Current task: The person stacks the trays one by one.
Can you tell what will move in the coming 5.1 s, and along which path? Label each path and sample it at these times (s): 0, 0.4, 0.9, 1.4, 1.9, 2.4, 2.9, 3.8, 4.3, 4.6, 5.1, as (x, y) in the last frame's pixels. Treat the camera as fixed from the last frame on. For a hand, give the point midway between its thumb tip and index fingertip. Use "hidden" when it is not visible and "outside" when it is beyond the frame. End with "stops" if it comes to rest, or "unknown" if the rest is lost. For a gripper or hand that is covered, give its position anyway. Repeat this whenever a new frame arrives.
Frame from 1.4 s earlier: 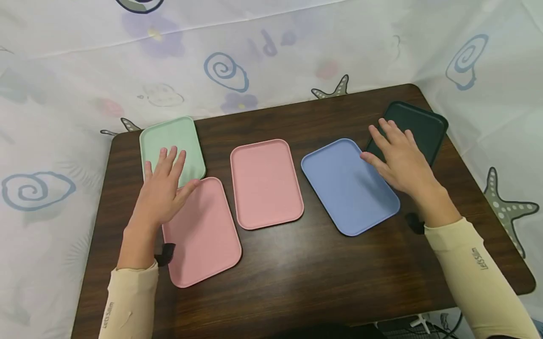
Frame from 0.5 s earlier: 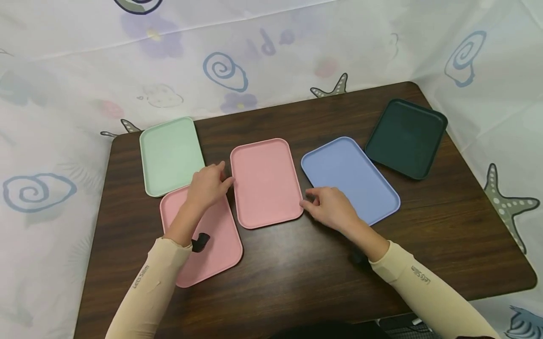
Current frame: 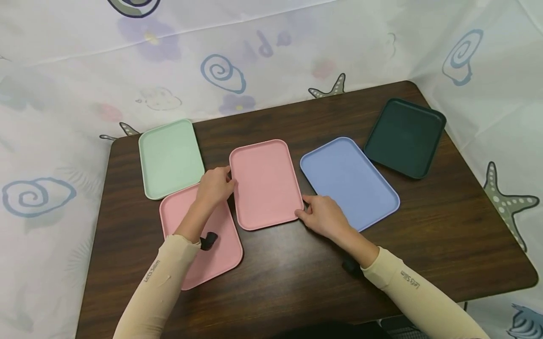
pink tray: (266, 185) (267, 185) (264, 174) (263, 168) stops
left hand: (226, 172) (225, 171) (223, 162) (224, 156) (223, 155) (223, 156) (225, 158) (151, 215) (161, 253) (164, 255) (164, 256)
right hand: (291, 203) (292, 202) (288, 193) (286, 188) (285, 189) (285, 188) (286, 183) (256, 213) (236, 236) (232, 242) (231, 243)

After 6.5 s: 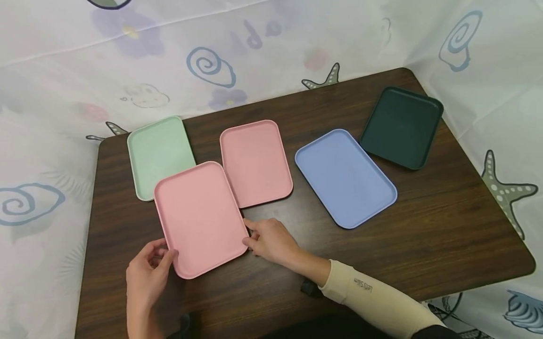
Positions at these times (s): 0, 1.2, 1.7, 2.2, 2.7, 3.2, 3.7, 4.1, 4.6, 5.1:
pink tray: (201, 219) (252, 163) (254, 161) stops
left hand: (165, 244) (213, 180) (217, 177) (218, 178) (219, 180) (220, 181) (220, 183) (222, 193) (235, 215) (290, 221)
right hand: (236, 229) (279, 178) (279, 175) (281, 175) (281, 176) (281, 176) (281, 176) (285, 178) (345, 182) (392, 186)

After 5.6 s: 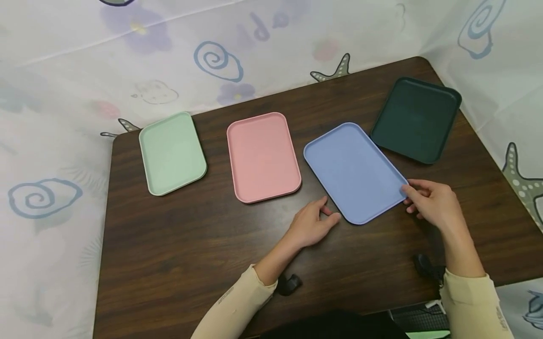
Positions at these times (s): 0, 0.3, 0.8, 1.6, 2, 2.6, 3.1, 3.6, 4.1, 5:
blue tray: (356, 173) (357, 173) (357, 174) (352, 173) (344, 168) (315, 163) (286, 166) (264, 160) stops
left hand: (325, 204) (330, 203) (328, 203) (319, 203) (310, 200) (281, 198) (253, 200) (229, 194) (225, 187) (226, 186)
right hand: (398, 184) (397, 184) (396, 188) (390, 196) (383, 192) (352, 187) (322, 191) (297, 187) (290, 184) (290, 181)

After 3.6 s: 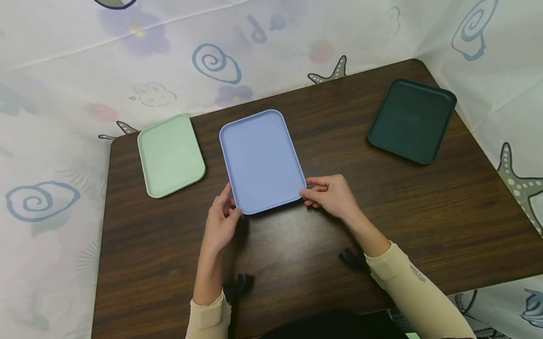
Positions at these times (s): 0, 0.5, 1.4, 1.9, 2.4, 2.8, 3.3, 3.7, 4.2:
left hand: (228, 196) (223, 188) (225, 187) (226, 187) (226, 187) (226, 190) (229, 195) (238, 190) (316, 183)
right hand: (296, 187) (289, 184) (288, 182) (289, 181) (289, 180) (289, 182) (316, 183) (373, 172) (418, 162)

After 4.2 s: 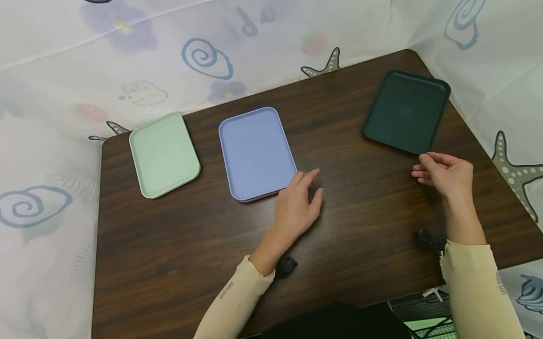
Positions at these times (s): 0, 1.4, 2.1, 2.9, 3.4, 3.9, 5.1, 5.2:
dark green tray: (406, 113) (408, 112) (406, 113) (403, 117) (390, 111) (364, 113) (275, 138) (269, 143)
left hand: (312, 178) (362, 129) (360, 131) (356, 141) (345, 145) (321, 155) (245, 188) (239, 192)
right hand: (414, 154) (420, 147) (419, 148) (419, 154) (413, 151) (393, 152) (310, 164) (303, 167)

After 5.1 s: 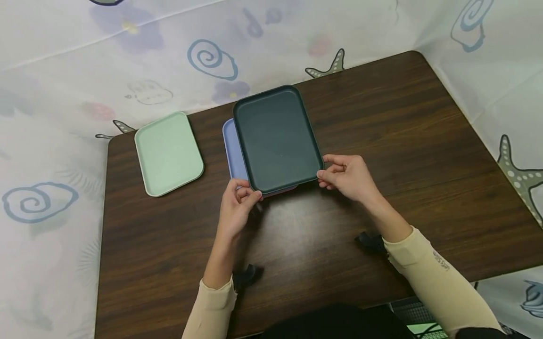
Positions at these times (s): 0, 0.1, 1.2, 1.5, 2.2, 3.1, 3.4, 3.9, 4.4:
dark green tray: (278, 139) (272, 144) (259, 150) stops
left hand: (248, 188) (242, 192) (229, 193) (229, 192) (230, 191) (223, 197) (200, 203) (145, 200) (135, 193)
right hand: (312, 166) (305, 169) (288, 173) (289, 172) (289, 173) (288, 171) (278, 173) (230, 184) (197, 176)

